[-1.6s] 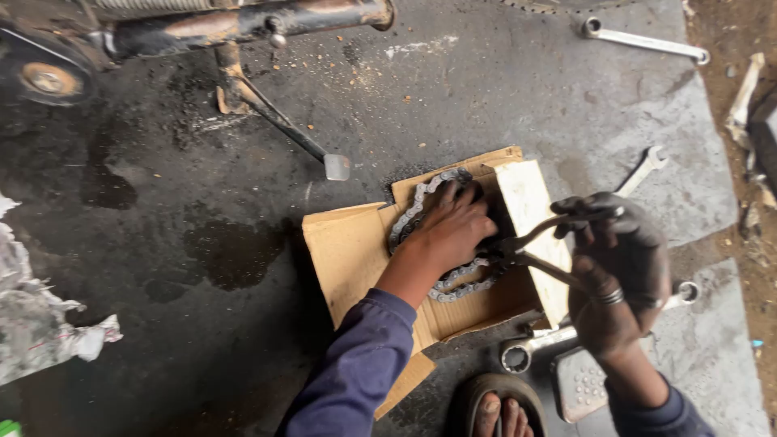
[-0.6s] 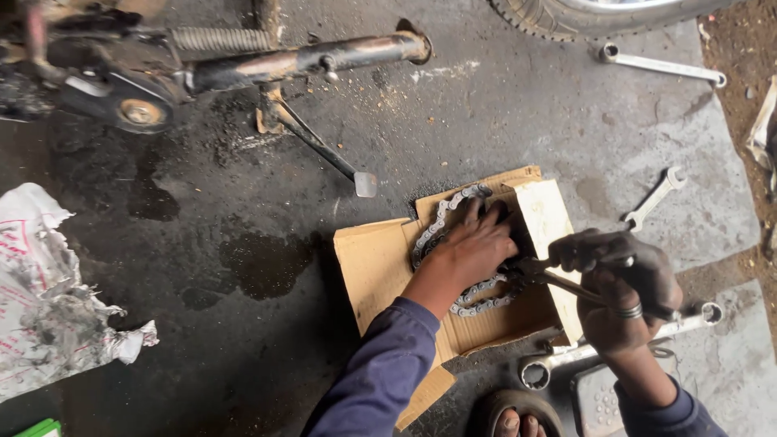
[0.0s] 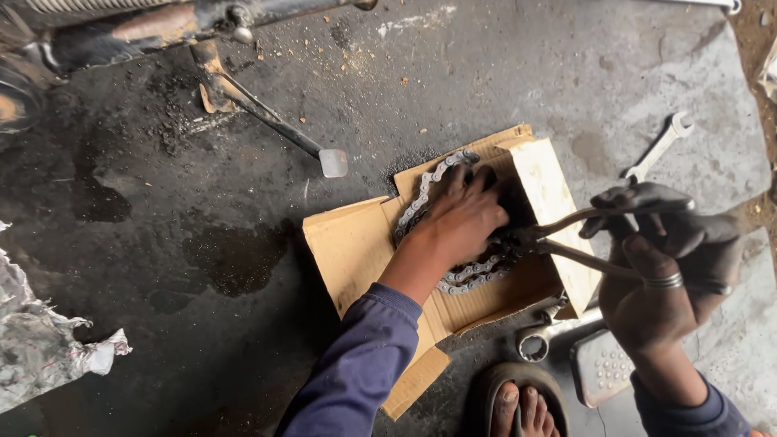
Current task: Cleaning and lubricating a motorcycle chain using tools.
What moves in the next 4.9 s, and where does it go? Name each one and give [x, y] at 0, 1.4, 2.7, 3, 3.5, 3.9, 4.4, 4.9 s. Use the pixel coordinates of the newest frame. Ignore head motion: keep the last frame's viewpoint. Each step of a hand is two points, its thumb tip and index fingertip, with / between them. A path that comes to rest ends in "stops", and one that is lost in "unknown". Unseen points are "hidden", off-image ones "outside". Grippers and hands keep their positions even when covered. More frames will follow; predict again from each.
metal pliers: [583, 243] [565, 236] [571, 230] [571, 235] [579, 232] [586, 228] [593, 213] [581, 228]
left hand: [470, 226]/[497, 226] [485, 242]/[491, 227] [489, 239]/[495, 227] [487, 235]/[497, 227] [491, 236]/[494, 227] [495, 242]/[496, 222] [498, 235]/[497, 216] [487, 224]/[502, 220]
right hand: [637, 238]/[671, 244] [607, 241]/[627, 235] [615, 239]/[644, 219] [613, 238]/[639, 240] [621, 223]/[650, 236] [633, 228]/[653, 218] [637, 206]/[660, 176] [619, 232]/[654, 228]

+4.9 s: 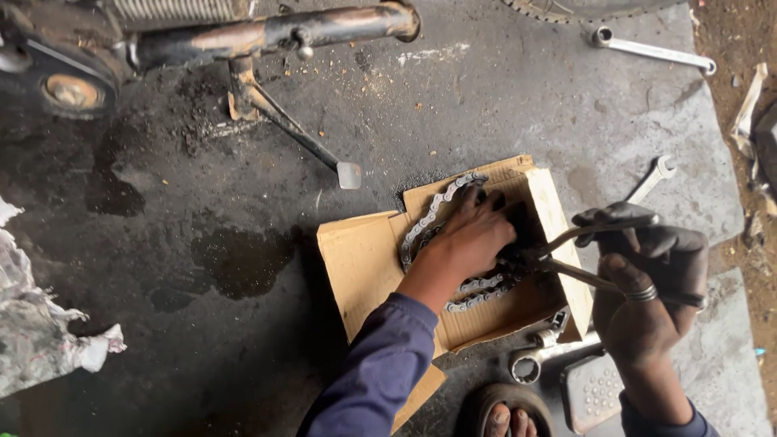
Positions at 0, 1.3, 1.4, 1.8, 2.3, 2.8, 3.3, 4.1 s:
metal pliers: [580, 255] [547, 257] [548, 259] [563, 260] [559, 264] [580, 256] [575, 272] [596, 269]
left hand: [486, 250]/[500, 247] [488, 252]/[500, 252] [486, 253]/[497, 255] [482, 252]/[493, 253] [479, 253]/[488, 257] [486, 272]/[510, 248] [521, 297]/[493, 264] [511, 287]/[498, 263]
right hand: [615, 260]/[645, 258] [580, 250]/[587, 254] [581, 247]/[597, 249] [596, 243]/[635, 249] [590, 258]/[617, 239] [623, 253]/[646, 227] [612, 280]/[642, 260] [630, 273]/[664, 244]

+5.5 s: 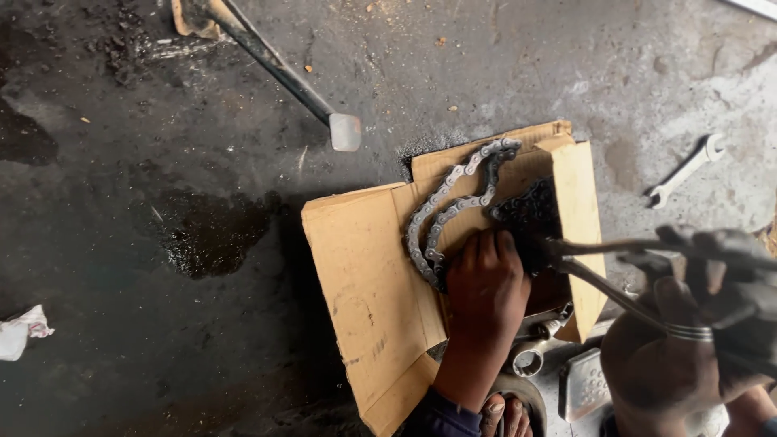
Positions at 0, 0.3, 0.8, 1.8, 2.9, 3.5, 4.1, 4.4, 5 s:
metal pliers: [637, 273] [639, 274] [641, 272] [642, 266] [633, 264] [649, 286] [623, 290] [656, 310] [698, 341]
left hand: [516, 266]/[504, 243] [517, 263]/[505, 243] [515, 260]/[503, 238] [516, 257]/[504, 224] [517, 251]/[508, 223] [519, 258]/[509, 222] [529, 269]/[507, 250] [526, 268]/[504, 238] [532, 277]/[512, 255]
right hand: [671, 284]/[686, 311] [674, 274]/[712, 275] [658, 266]/[724, 257] [665, 282]/[751, 245] [666, 263]/[698, 252] [680, 295]/[708, 327] [664, 294]/[715, 264] [717, 324]/[767, 270] [717, 354]/outside

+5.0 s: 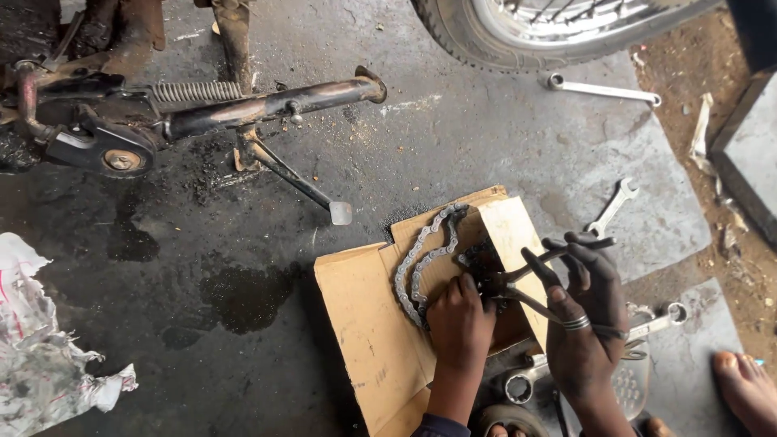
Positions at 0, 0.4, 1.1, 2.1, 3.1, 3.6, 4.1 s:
metal pliers: [544, 285] [536, 272] [513, 275] [499, 264] [522, 256] [511, 249] [520, 256]
motorcycle roller chain: [447, 269] [447, 270] [441, 265] [435, 262] [439, 257] stops
left hand: [491, 300]/[470, 284] [490, 301]/[467, 276] [481, 293]/[464, 274] [473, 290]/[462, 278] [477, 288]/[460, 274] [473, 285]/[458, 268] [472, 282]/[459, 268]
right hand: [556, 290]/[572, 248] [546, 271]/[561, 250] [525, 286]/[543, 285] [523, 268]/[548, 260] [553, 263]/[570, 267] [537, 250]/[566, 238] [544, 255]/[568, 252]

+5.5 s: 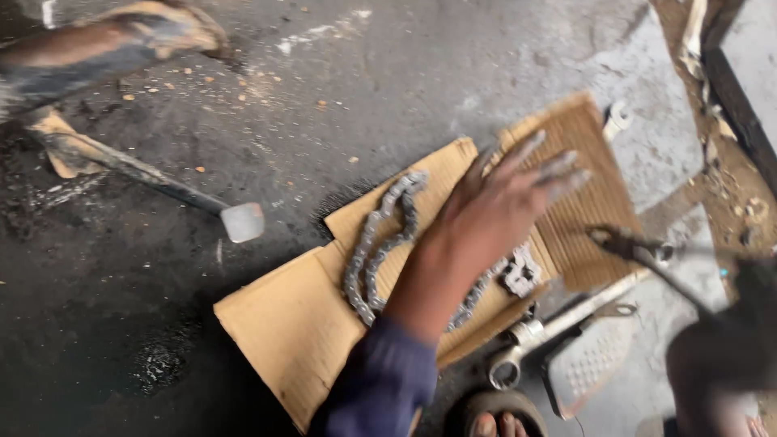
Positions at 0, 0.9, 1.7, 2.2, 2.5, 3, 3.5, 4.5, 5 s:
metal pliers: [680, 267] [596, 345] [644, 351] [666, 354] [650, 368] [645, 362] [716, 395] [608, 337] [670, 391]
motorcycle roller chain: [425, 255] [429, 258] [452, 265] [452, 265] [452, 265] [452, 265] [424, 317] [413, 261] [407, 266]
unfolded brown cardboard box: [425, 267] [408, 302] [411, 263] [432, 282] [421, 295] [419, 326] [502, 370] stops
left hand: [515, 193]/[570, 175] [465, 287]/[436, 260] [566, 235]/[629, 201] [549, 169]/[534, 80] [528, 151]/[486, 117] [557, 134]/[529, 129] [417, 271]/[413, 248] [420, 343]/[415, 307] [424, 350]/[404, 331]
right hand: [757, 273]/[775, 276] [648, 363]/[680, 349] unknown

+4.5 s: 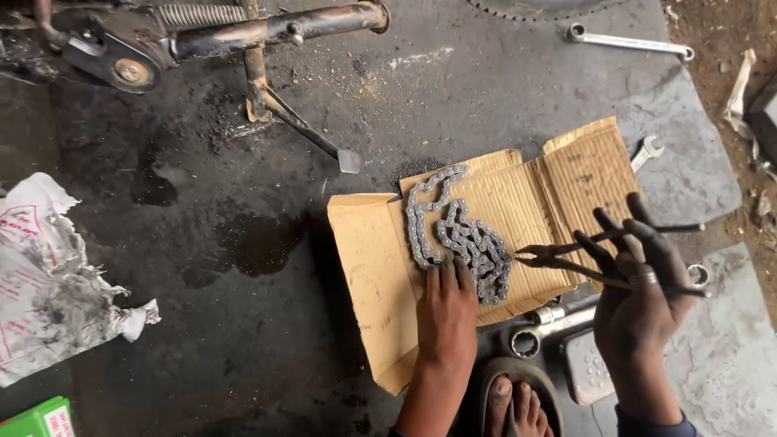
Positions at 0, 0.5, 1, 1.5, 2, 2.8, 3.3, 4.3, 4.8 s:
metal pliers: [595, 257] [641, 293] [658, 305] [623, 246] [673, 254] [767, 234] [488, 156] [429, 340] [438, 309]
motorcycle roller chain: [459, 239] [454, 245] [468, 250] [480, 245] [486, 258] [528, 301] [412, 302] [405, 261] [403, 257]
left hand: [457, 290]/[455, 257] [460, 297]/[446, 278] [526, 287]/[526, 268] [499, 276]/[498, 278] [512, 257]/[505, 244] [475, 314]/[461, 309] outside [433, 212]/[433, 234] [438, 211]/[427, 223]
right hand: [623, 256]/[621, 231] [668, 302]/[656, 285] [665, 291]/[663, 289] [516, 220]/[519, 202] [582, 271]/[583, 231] [665, 239]/[707, 185] [468, 172]/[472, 104] [371, 412]/[365, 409] [409, 382]/[378, 375]

